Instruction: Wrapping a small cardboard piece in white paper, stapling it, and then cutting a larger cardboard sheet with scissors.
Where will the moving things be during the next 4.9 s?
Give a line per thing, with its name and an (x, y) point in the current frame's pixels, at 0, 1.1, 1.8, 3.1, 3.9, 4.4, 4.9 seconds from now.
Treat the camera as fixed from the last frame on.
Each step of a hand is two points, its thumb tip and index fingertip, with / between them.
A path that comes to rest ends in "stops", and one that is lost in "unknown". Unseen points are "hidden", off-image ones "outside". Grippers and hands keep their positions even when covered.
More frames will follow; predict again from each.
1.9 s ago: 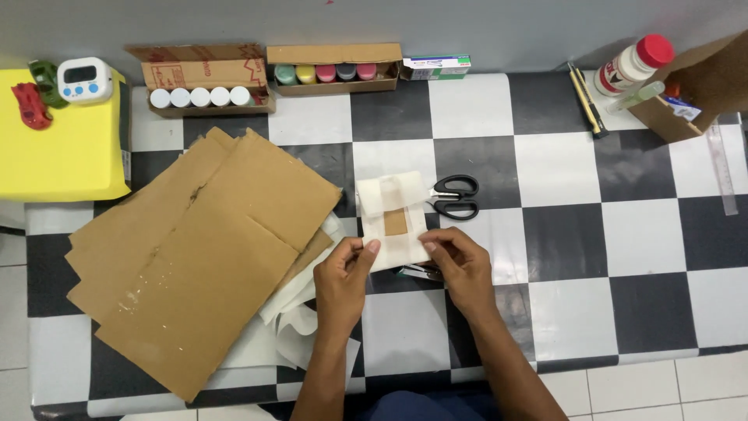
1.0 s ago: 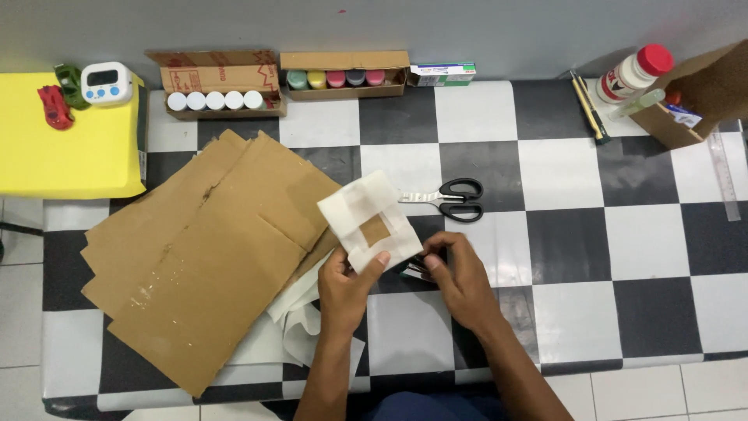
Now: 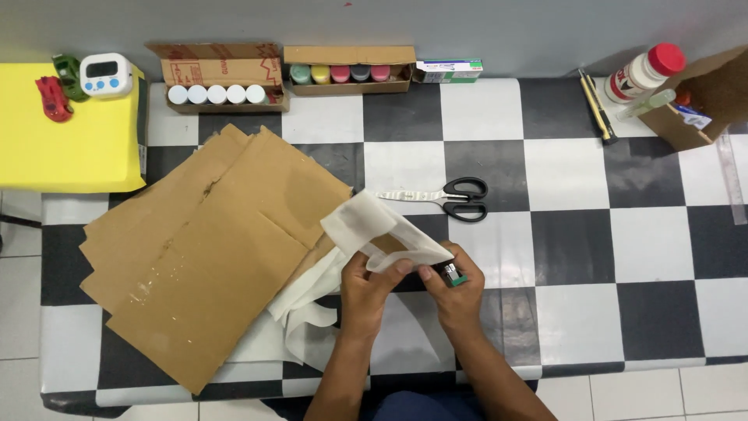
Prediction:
white paper-wrapped cardboard piece: (381, 232) (376, 231) (394, 248) (355, 232) (356, 234) (357, 239) (380, 246)
small green stapler: (450, 274) (429, 270) (426, 285) (468, 327) (468, 369) (435, 285) (431, 285)
left hand: (409, 262)/(395, 241) (403, 270)/(391, 256) (410, 285)/(403, 266) (380, 261)/(373, 251) (380, 261)/(372, 252) (384, 271)/(375, 255) (402, 286)/(396, 262)
right hand: (420, 264)/(428, 264) (414, 287)/(423, 262) (421, 292)/(417, 269) (474, 348)/(443, 305) (474, 387)/(448, 338) (428, 306)/(420, 265) (426, 295)/(419, 267)

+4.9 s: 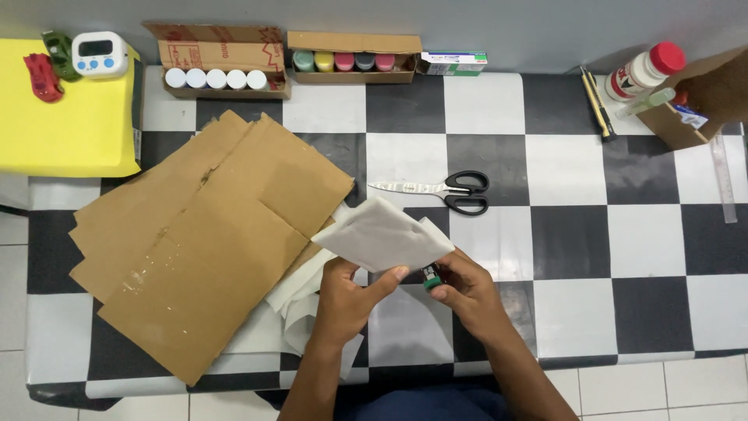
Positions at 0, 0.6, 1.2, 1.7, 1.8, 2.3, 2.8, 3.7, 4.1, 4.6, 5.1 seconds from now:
white paper-wrapped cardboard piece: (382, 236) (397, 219) (396, 214) (399, 179) (401, 165) (396, 141) (398, 144) (377, 138) (421, 160) (521, 149) (550, 132)
small green stapler: (431, 276) (428, 262) (426, 258) (423, 223) (419, 210) (410, 184) (410, 187) (425, 230) (436, 232) stops
left hand: (404, 277)/(397, 253) (412, 259)/(399, 248) (410, 255)/(394, 252) (416, 215)/(399, 207) (414, 195)/(393, 177) (426, 181)/(419, 172) (411, 175)/(416, 179) (385, 184)/(388, 179) (410, 193)/(410, 187) (251, 238)/(253, 216) (228, 257)/(162, 218)
right hand: (427, 286)/(420, 259) (425, 268)/(428, 261) (422, 266)/(426, 255) (424, 222)/(425, 228) (420, 208)/(420, 214) (411, 190)/(408, 191) (411, 193)/(408, 197) (415, 236)/(425, 204) (455, 222)/(463, 190) (549, 161)/(550, 139) (525, 182)/(547, 158)

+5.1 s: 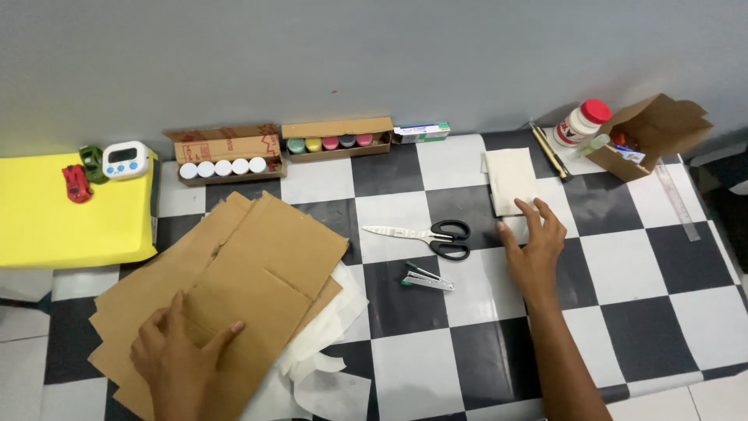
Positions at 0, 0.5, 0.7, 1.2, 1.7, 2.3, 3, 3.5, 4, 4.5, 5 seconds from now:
white paper-wrapped cardboard piece: (512, 181) (512, 181) (512, 181) (512, 181) (512, 181) (492, 201) (405, 251) (401, 255) (400, 259) stops
large cardboard sheet with white specks: (233, 313) (236, 321) (267, 304) (337, 235) (299, 268) (276, 271) (266, 279) (255, 299) (254, 304) (258, 301) (264, 298)
left hand: (238, 326)/(178, 295) (217, 300)/(196, 314) (246, 291)/(220, 296) (246, 305)/(160, 326) (356, 292)/(329, 271) (344, 288)/(309, 267) (370, 294)/(339, 269) (378, 301)/(345, 276) (377, 305)/(346, 278) (372, 306)/(343, 281) (374, 307)/(354, 281)
right hand: (501, 226)/(515, 204) (461, 246)/(466, 223) (413, 279)/(417, 234) (456, 258)/(457, 244) (455, 255)/(449, 240) (505, 230)/(507, 223) (422, 284)/(434, 256) (413, 289)/(431, 246) (413, 291)/(432, 240) stops

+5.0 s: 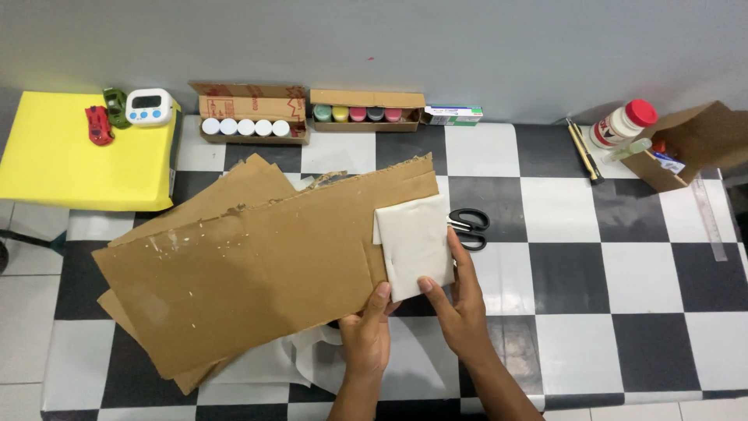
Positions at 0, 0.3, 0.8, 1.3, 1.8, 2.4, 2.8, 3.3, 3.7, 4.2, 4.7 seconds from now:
white paper-wrapped cardboard piece: (415, 246) (431, 243) (517, 224) (515, 231) (514, 230) (514, 230) (515, 232) (368, 283) (379, 277) (523, 241) (530, 244)
large cardboard sheet with white specks: (276, 263) (286, 263) (271, 254) (269, 248) (301, 240) (307, 202) (304, 202) (323, 188) (307, 191) (300, 181) (315, 179)
left hand: (384, 286)/(366, 258) (385, 286)/(366, 257) (345, 278)/(314, 252) (336, 277)/(312, 250) (358, 286)/(338, 252) (355, 281)/(322, 248) (334, 285)/(295, 248) (354, 280)/(344, 255) (342, 285)/(324, 254) (350, 280)/(309, 245) (361, 284)/(333, 254)
right hand: (425, 279)/(451, 232) (438, 275)/(464, 229) (526, 249)/(552, 221) (514, 251)/(538, 229) (468, 271)/(469, 244) (490, 246)/(525, 229) (496, 265)/(532, 224) (371, 334)/(378, 279) (379, 314)/(399, 270) (506, 263)/(528, 241) (435, 288)/(442, 257)

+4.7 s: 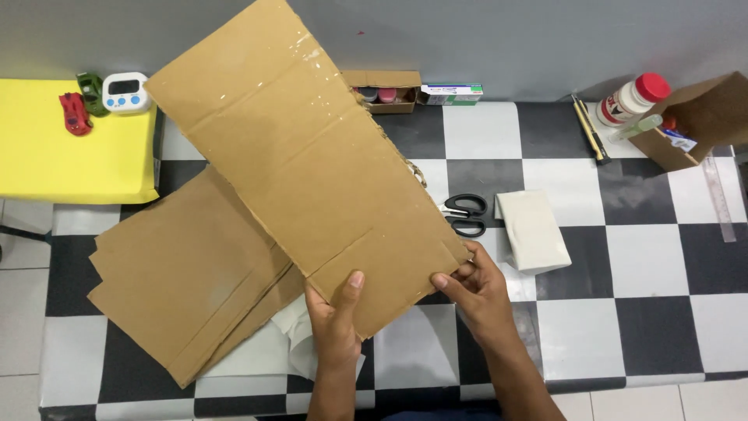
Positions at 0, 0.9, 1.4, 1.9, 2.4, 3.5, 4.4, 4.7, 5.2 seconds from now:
black-handled scissors: (456, 214) (442, 217) (482, 305) (446, 348) (429, 329) (425, 323) (418, 324) stops
large cardboard sheet with white specks: (306, 166) (247, 156) (277, 134) (342, 134) (362, 131) (365, 136) (346, 142) (347, 144) (353, 146)
left hand: (357, 276)/(328, 245) (331, 270)/(299, 246) (340, 260)/(315, 226) (383, 267)/(368, 238) (387, 263)/(368, 241) (386, 263)/(375, 241) (366, 240)/(359, 229) (368, 249)/(363, 239) (374, 252)/(372, 244)
right hand: (435, 278)/(442, 245) (458, 244)/(457, 203) (502, 356)/(479, 295) (459, 391)/(421, 328) (432, 364)/(408, 315) (412, 354)/(405, 329) (404, 350)/(403, 331) (404, 347)/(424, 344) (405, 350)/(421, 340)

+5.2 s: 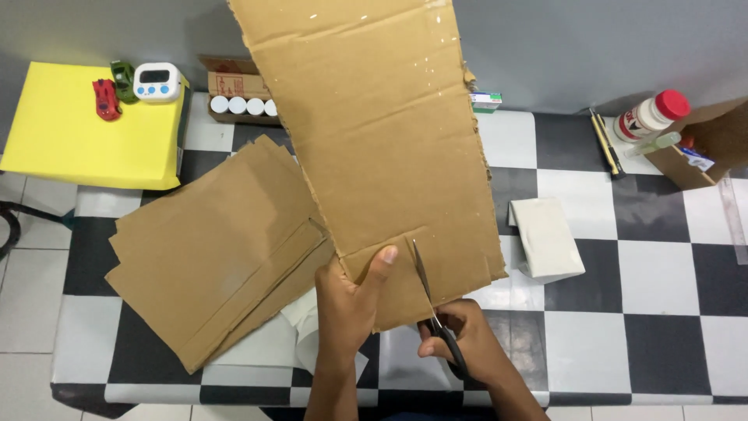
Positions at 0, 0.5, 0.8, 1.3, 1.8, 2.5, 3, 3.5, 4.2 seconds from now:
black-handled scissors: (434, 311) (438, 311) (433, 303) (437, 303) (432, 309) (434, 311) (434, 310) (435, 327) (509, 275)
large cardboard sheet with white specks: (376, 145) (383, 149) (381, 145) (389, 149) (359, 158) (368, 163) (367, 167) (288, 152) (196, 166)
small brown cardboard offcut: hidden hidden hidden hidden hidden hidden hidden (371, 294) (397, 282)
left hand: (391, 248)/(388, 241) (396, 252)/(392, 241) (394, 249)/(391, 238) (397, 254)/(391, 233) (388, 243)/(388, 247) (397, 253)/(385, 233) (393, 250)/(390, 244) (341, 240)/(327, 225) (257, 252)/(210, 233)
right hand: (414, 348)/(430, 340) (416, 341)/(425, 310) (414, 329)/(409, 298) (417, 329)/(414, 285) (415, 342)/(415, 296) (425, 346)/(423, 286) (419, 337)/(423, 310) (457, 392)/(418, 337) (492, 318)/(482, 266)

